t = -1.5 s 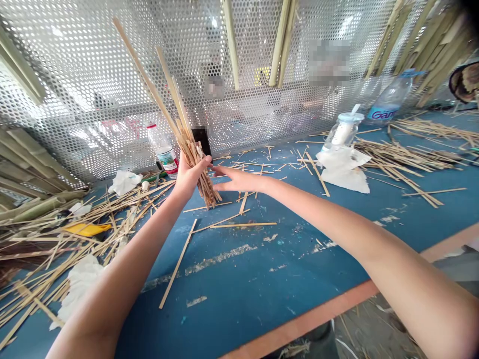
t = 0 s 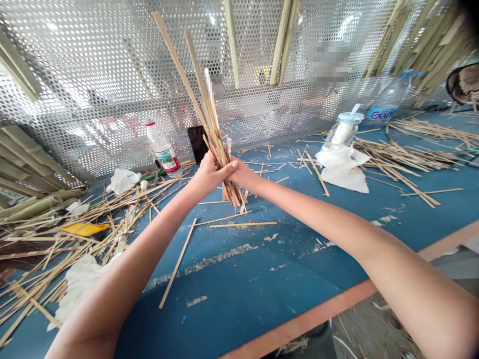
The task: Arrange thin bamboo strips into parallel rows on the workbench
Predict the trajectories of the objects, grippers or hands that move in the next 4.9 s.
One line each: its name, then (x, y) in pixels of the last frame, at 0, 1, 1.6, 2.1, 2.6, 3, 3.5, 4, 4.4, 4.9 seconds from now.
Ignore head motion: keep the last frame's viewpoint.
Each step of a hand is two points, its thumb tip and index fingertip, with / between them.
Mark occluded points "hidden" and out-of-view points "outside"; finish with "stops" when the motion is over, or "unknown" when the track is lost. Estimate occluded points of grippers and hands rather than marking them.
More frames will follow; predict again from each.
bundle of bamboo strips: (218, 146) (386, 61) (415, 64) (404, 71) (328, 86) (283, 96) (240, 142) (245, 146) (242, 149) (273, 119)
short wide bamboo strip: (244, 201) (244, 201) (244, 201) (229, 198) (228, 198) (231, 114) hidden hidden hidden hidden
brown-banded bamboo strip: hidden (242, 182) (230, 192) (220, 201) (215, 201) (216, 116) hidden hidden hidden hidden
thin bamboo sliver: (277, 182) (277, 182) (277, 182) (246, 180) (240, 184) (226, 196) stops
left hand: (237, 164)/(228, 155) (220, 188)/(219, 189) (270, 187)/(255, 181) (242, 190)/(235, 189) (235, 188)/(235, 189) (225, 144)/(223, 141) (235, 163)/(235, 161) (203, 205)/(191, 214) (179, 250)/(173, 256) (195, 252)/(184, 252)
right hand: (215, 173)/(212, 168) (411, 22)/(406, 26) outside outside/(465, 21) unknown

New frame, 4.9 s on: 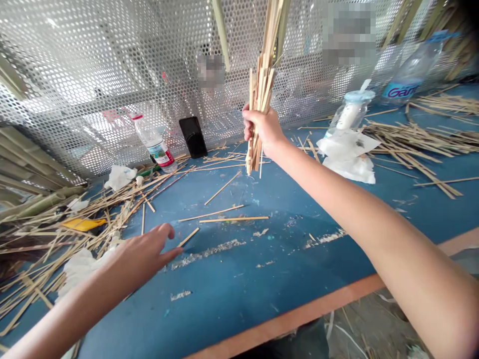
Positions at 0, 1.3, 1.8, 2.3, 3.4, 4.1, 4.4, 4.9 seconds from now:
bundle of bamboo strips: (260, 105) (357, 49) (346, 48) (323, 49) (221, 133) (234, 139) (249, 121) (245, 131)
long flat bamboo strip: (163, 262) (216, 192) (215, 192) (215, 193) hidden hidden hidden hidden
medium flat bamboo strip: (234, 219) (227, 186) (225, 184) (225, 185) hidden hidden hidden hidden
narrow bamboo strip: (213, 213) (229, 186) (224, 183) (223, 185) hidden hidden hidden hidden
thin bamboo sliver: (222, 187) (222, 187) (222, 187) (222, 187) (222, 187) (222, 187) (230, 180) (220, 166)
left hand: (182, 248)/(174, 247) (221, 190)/(220, 190) (219, 190)/(220, 190) (222, 189)/(221, 189) (213, 151)/(214, 153) (215, 173)/(214, 177) (220, 187)/(220, 188) (217, 173)/(216, 176)
right hand: (241, 112)/(245, 111) outside outside (300, 39)/(306, 35) (208, 138)/(215, 148) (220, 146)/(224, 144) (234, 130)/(240, 127) (234, 139)/(238, 134)

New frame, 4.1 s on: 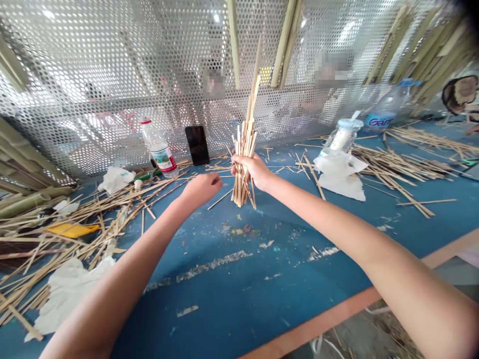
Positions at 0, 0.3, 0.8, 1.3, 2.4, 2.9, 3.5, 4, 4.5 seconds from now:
bundle of bamboo strips: (245, 152) (259, 137) (254, 145) (240, 158) (304, 149) (303, 147) (304, 147) (306, 147) (297, 149)
thin bamboo sliver: (220, 199) (232, 190) (224, 175) (226, 168) hidden hidden hidden hidden hidden
small bunch of thin bamboo strips: hidden hidden (227, 171) (227, 171) (242, 162) (244, 174) (238, 177) (236, 173) (263, 121)
left hand: (221, 182)/(220, 186) (223, 196)/(223, 196) (223, 182)/(222, 185) (232, 185)/(231, 188) (239, 168)/(237, 163) (246, 179)/(232, 175) (227, 179)/(224, 177) (227, 181)/(225, 180) (265, 144)/(263, 147)
right hand: (232, 157)/(235, 156) (244, 143)/(249, 141) (243, 152)/(247, 147) (226, 162)/(229, 160) (288, 148)/(288, 156) (286, 151)/(286, 159) (287, 151)/(287, 160) (288, 151)/(288, 159) (280, 156)/(278, 164)

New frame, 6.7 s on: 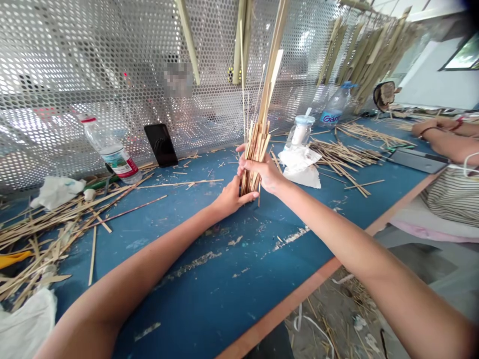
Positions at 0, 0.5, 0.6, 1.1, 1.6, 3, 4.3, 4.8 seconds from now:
bundle of bamboo strips: (256, 148) (264, 141) (261, 144) (258, 151) (242, 149) (230, 152) (203, 156) (179, 161)
left hand: (259, 195)/(248, 175) (260, 190)/(251, 184) (261, 193)/(253, 183) (253, 176)/(247, 151) (260, 162)/(241, 127) (248, 161)/(242, 144) (176, 67)/(204, 97) outside/(99, 42)
right hand: (241, 163)/(239, 152) (241, 160)/(248, 163) (240, 161)/(245, 163) (236, 163)/(243, 163) (232, 170)/(239, 157) (215, 197)/(219, 196) (212, 208)/(216, 207) (210, 208)/(222, 209)

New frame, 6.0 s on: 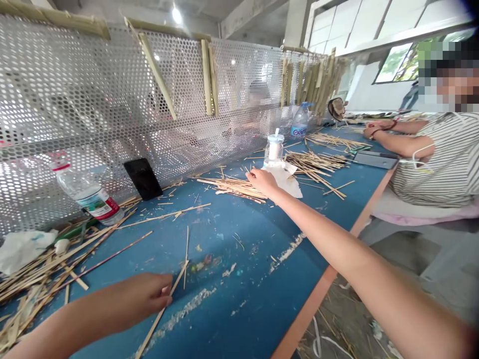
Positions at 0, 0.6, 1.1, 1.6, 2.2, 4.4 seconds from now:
long flat bamboo strip: (165, 306) (157, 300) (161, 305) hidden hidden hidden
slim grey stick tool: hidden hidden hidden hidden (242, 177) (182, 213)
left hand: (169, 293)/(159, 303) (159, 296)/(157, 302) (152, 302)/(151, 307) (233, 193)/(235, 190) (170, 246)/(178, 230) outside/(137, 332)
right hand: (247, 173)/(250, 180) (238, 187)/(237, 190) (244, 183)/(243, 184) (248, 181)/(248, 183) (248, 179)/(250, 182) (195, 219)/(198, 216)

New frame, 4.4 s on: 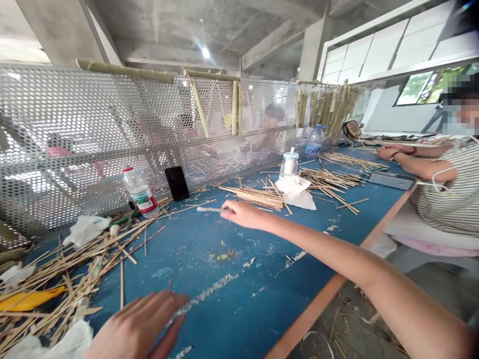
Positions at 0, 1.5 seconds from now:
slim grey stick tool: (213, 209) (186, 273)
left hand: (179, 310)/(185, 287) (174, 281)/(180, 278)
right hand: (224, 215)/(224, 214) (202, 266)/(205, 267)

